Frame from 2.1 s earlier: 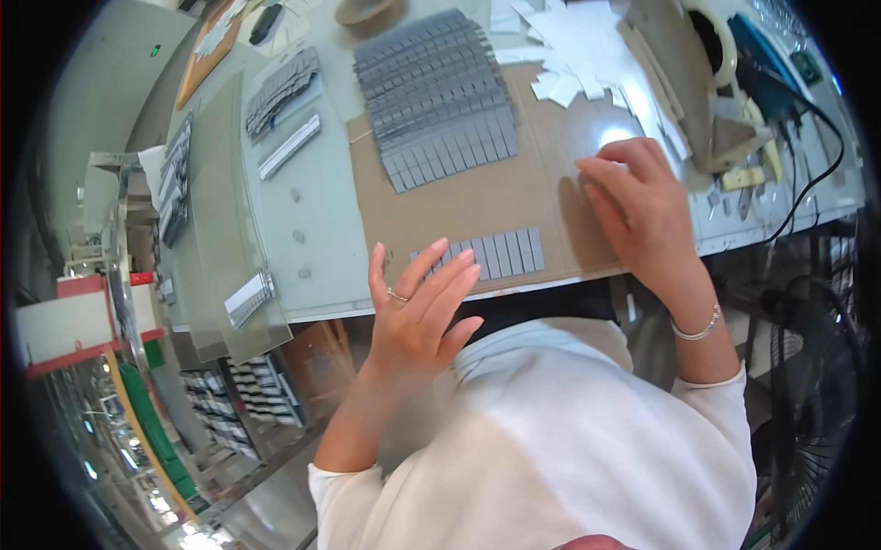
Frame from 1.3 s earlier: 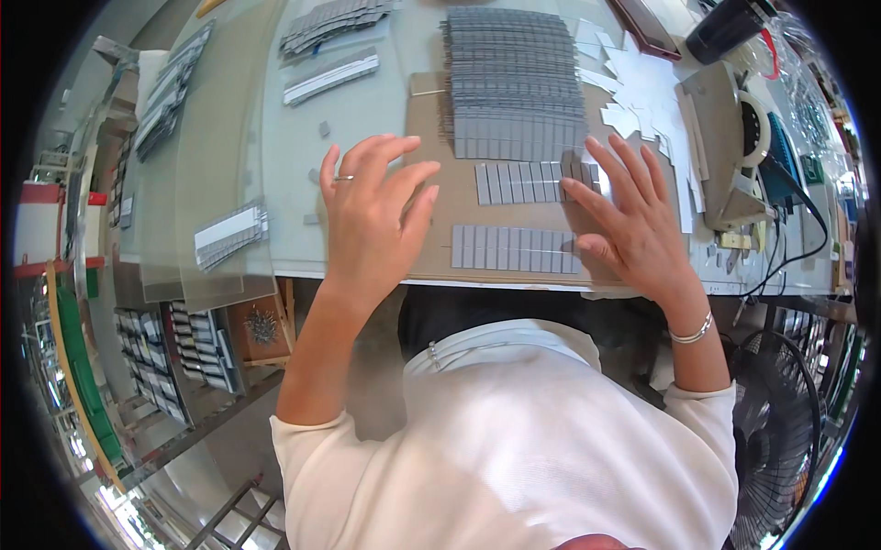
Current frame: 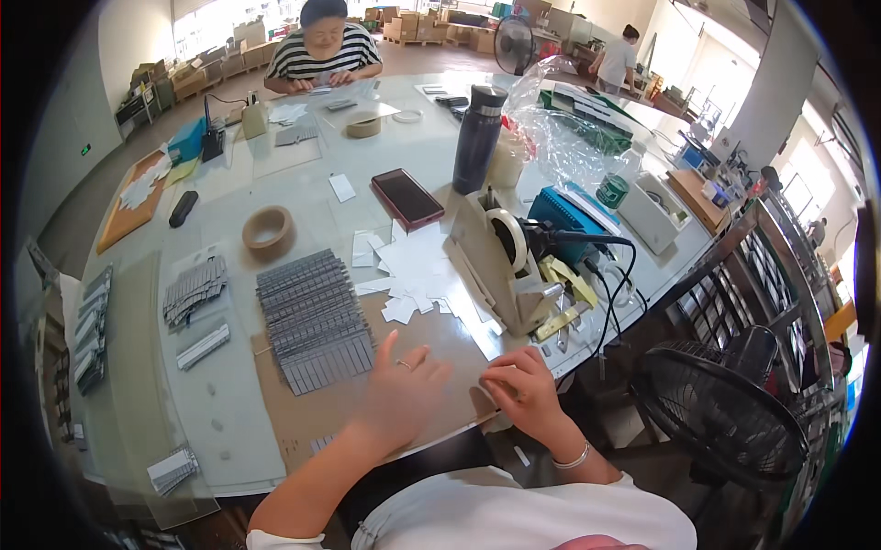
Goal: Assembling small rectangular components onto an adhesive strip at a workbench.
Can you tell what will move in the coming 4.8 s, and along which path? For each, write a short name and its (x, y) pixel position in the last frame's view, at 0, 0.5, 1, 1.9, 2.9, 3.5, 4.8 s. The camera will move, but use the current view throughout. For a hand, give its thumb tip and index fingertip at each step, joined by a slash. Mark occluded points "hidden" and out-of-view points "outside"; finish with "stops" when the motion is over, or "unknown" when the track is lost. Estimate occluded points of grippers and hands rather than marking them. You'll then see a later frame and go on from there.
gray segmented strip with blue underside: hidden (457, 364) (448, 356) (373, 362) (270, 333) (283, 354) (246, 369)
left hand: (439, 395)/(445, 369) (440, 378)/(450, 347) (438, 380)/(446, 345) (387, 363)/(376, 354) (264, 348)/(257, 350) (284, 366)/(276, 371) (246, 391)/(241, 400)
right hand: (488, 386)/(486, 376) (492, 370)/(485, 355) (459, 374)/(449, 362) (402, 353)/(391, 344) (370, 412)/(330, 341) (330, 419)/(285, 340) (305, 458)/(247, 371)

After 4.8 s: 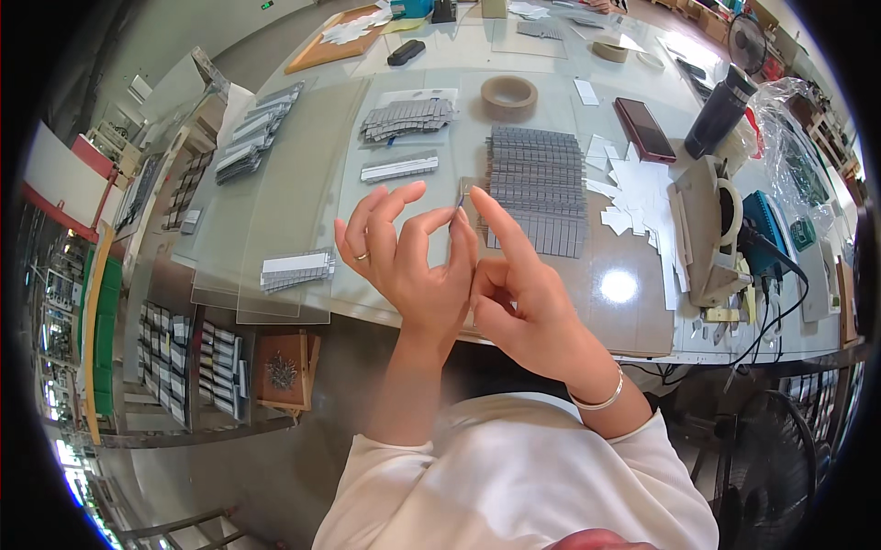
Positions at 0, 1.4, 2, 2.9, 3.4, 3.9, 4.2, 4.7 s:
gray segmented strip with blue underside: (461, 198) (429, 204) (523, 316) (512, 321) (483, 337) (373, 130) (403, 79) (397, 116)
gray segmented strip: (515, 314) (515, 314) (515, 314) (510, 316) (481, 333) (374, 129) (403, 78) (396, 118)
left hand: (454, 217)/(446, 222) (427, 220)/(414, 219) (536, 316)/(540, 319) (480, 362)/(483, 363) (450, 335)/(457, 338) (360, 115)/(345, 124) (394, 63)/(385, 69) (350, 110)/(333, 110)
right hand: (481, 306)/(481, 194) (587, 316)/(581, 273) (630, 335)/(637, 299) (541, 372)/(546, 320) (526, 376)/(524, 319) (556, 335)/(563, 290) (558, 328)/(566, 286) (556, 323)/(566, 284)

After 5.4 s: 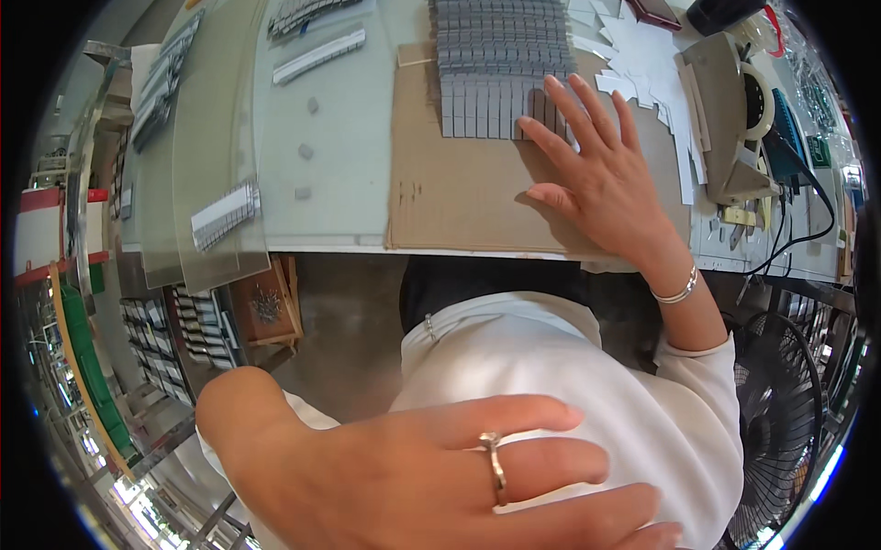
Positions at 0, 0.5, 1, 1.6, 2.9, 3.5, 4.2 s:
gray segmented strip: (502, 111) (523, 178) (523, 178) (525, 178) (521, 216) stops
white paper strip: hidden hidden hidden (642, 142) (660, 177) (521, 253) hidden
left hand: outside/(635, 521) (548, 530)/(701, 470) (542, 532)/(648, 485) (509, 265)/(535, 226) (467, 264)/(469, 232) (456, 248)/(465, 239) (459, 243)/(463, 244)
right hand: (531, 192)/(533, 120) (662, 198)/(664, 167) (619, 181)/(616, 141) (636, 212)/(632, 172) (720, 226)/(706, 214) (566, 310)/(562, 302) (526, 301)/(525, 294)

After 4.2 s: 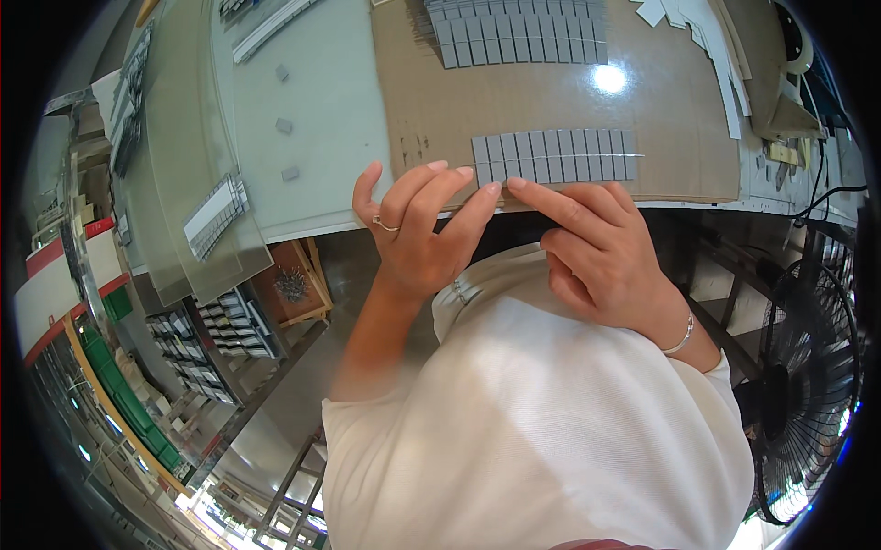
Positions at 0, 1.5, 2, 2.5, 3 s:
white paper strip: hidden (597, 193) (553, 159) stops
left hand: (483, 195)/(488, 196) (481, 198)/(483, 192) (488, 198)/(480, 191) (479, 200)/(473, 184) (465, 205)/(453, 184)
right hand: (568, 256)/(567, 249) (685, 166)/(666, 151) (639, 150)/(630, 139) (697, 143)/(675, 126) (832, 130)/(817, 116)

